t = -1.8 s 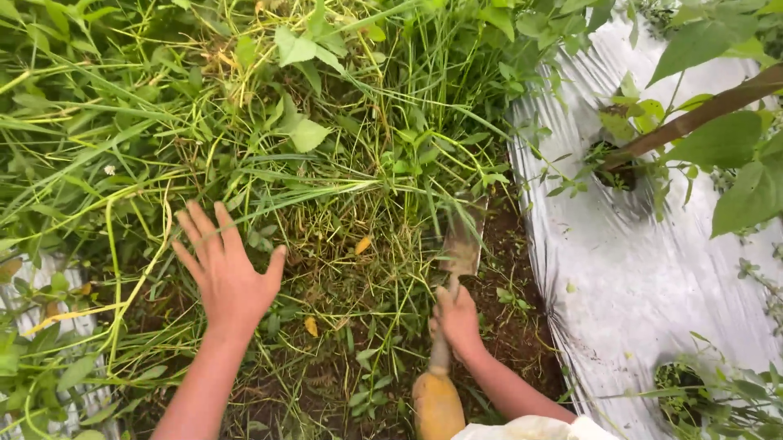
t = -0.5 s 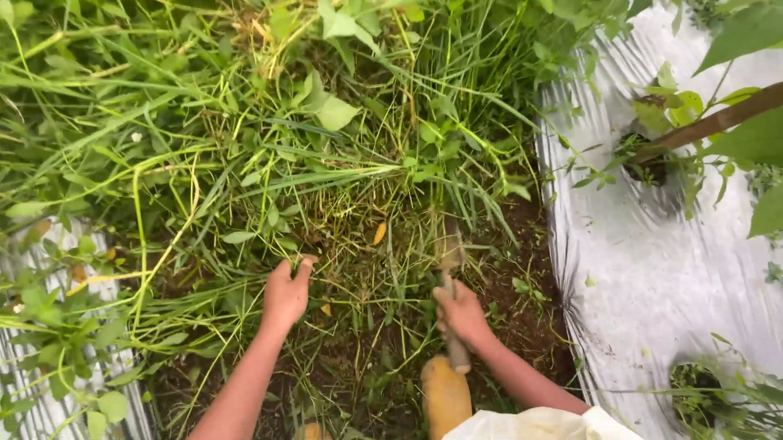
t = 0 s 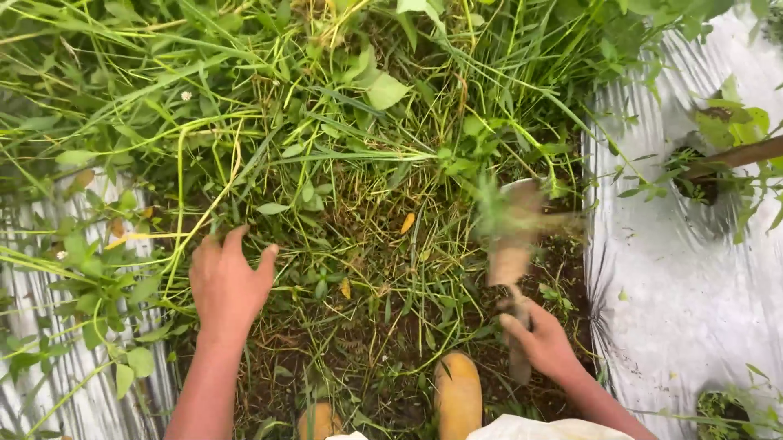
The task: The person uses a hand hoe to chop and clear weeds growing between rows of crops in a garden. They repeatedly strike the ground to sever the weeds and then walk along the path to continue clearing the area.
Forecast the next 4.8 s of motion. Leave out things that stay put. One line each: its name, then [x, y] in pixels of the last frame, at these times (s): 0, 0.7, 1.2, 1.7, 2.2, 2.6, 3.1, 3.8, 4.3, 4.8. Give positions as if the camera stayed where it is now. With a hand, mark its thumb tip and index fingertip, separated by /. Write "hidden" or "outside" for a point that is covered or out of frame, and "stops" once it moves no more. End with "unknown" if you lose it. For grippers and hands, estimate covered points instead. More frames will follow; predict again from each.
flat-bladed hand hoe with wooden handle: [511, 263] [376, 315] [404, 268] [348, 277] [349, 305] [400, 292] [426, 256] [442, 268] [496, 235] [474, 243]
bunch of long green weed stems: [135, 266] [148, 276] [155, 288] [8, 164] [74, 203] [80, 189] hidden hidden hidden hidden
left hand: [272, 251]/[244, 234] [254, 297]/[231, 289] [257, 274]/[262, 273] [52, 177]/[69, 177] [141, 201]/[84, 170] [196, 210]/[140, 182] [326, 233]/[297, 171] [267, 197]/[278, 163] [272, 197]/[272, 169] [272, 201]/[275, 181]
right hand: [503, 312]/[509, 325] [413, 306]/[437, 308] [442, 279]/[463, 289] [381, 283]/[398, 285] [388, 303]/[406, 295] [459, 273]/[463, 280] [455, 263]/[473, 258] [468, 272]/[483, 269] [518, 247]/[542, 246] [522, 263]/[545, 261]

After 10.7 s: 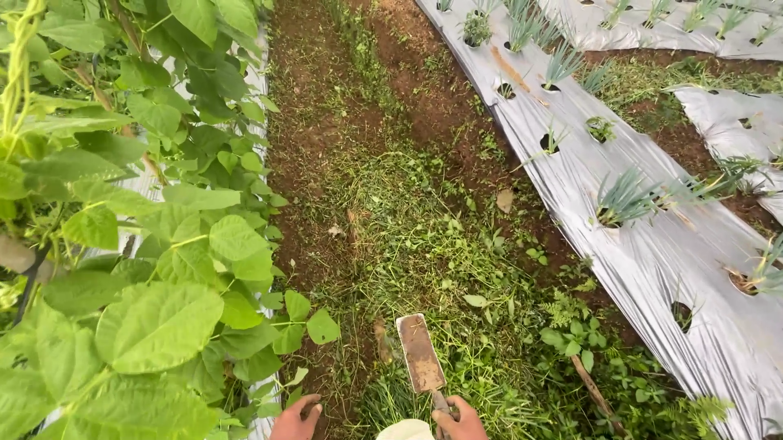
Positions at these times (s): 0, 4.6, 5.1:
flat-bladed hand hoe with wooden handle: [423, 364] outside outside
left hand: [319, 406]/[320, 398] outside outside

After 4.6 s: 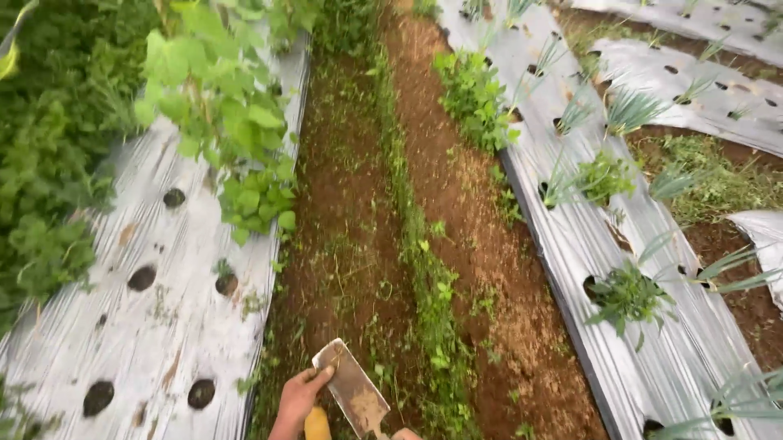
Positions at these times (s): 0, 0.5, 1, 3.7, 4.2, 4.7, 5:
flat-bladed hand hoe with wooden handle: [356, 395] [371, 289] [416, 172] hidden hidden hidden outside
left hand: [333, 368]/[330, 370] [347, 266]/[345, 275] [336, 198]/[334, 206] unknown

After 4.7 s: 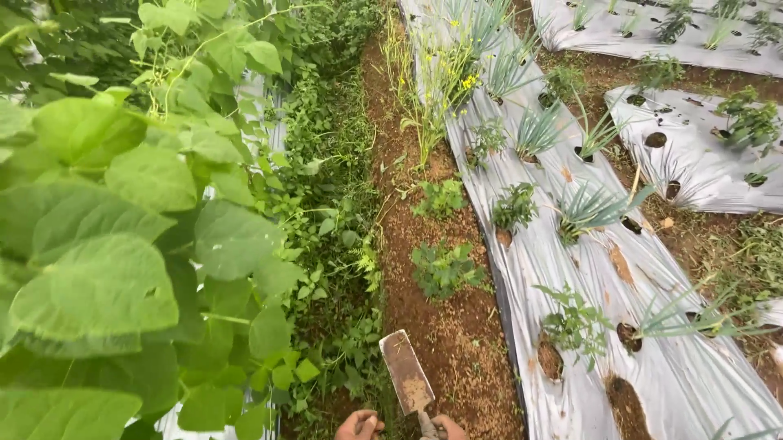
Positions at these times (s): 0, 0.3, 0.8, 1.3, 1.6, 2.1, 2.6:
flat-bladed hand hoe with wooden handle: hidden [410, 341] [388, 256] [361, 155] [353, 132] [358, 74] [360, 53]
left hand: [374, 417]/[378, 414] [355, 354]/[355, 352] [336, 233]/[343, 236] [318, 154]/[319, 158] [319, 132]/[318, 139] [314, 66]/[312, 74] [310, 38]/[308, 48]

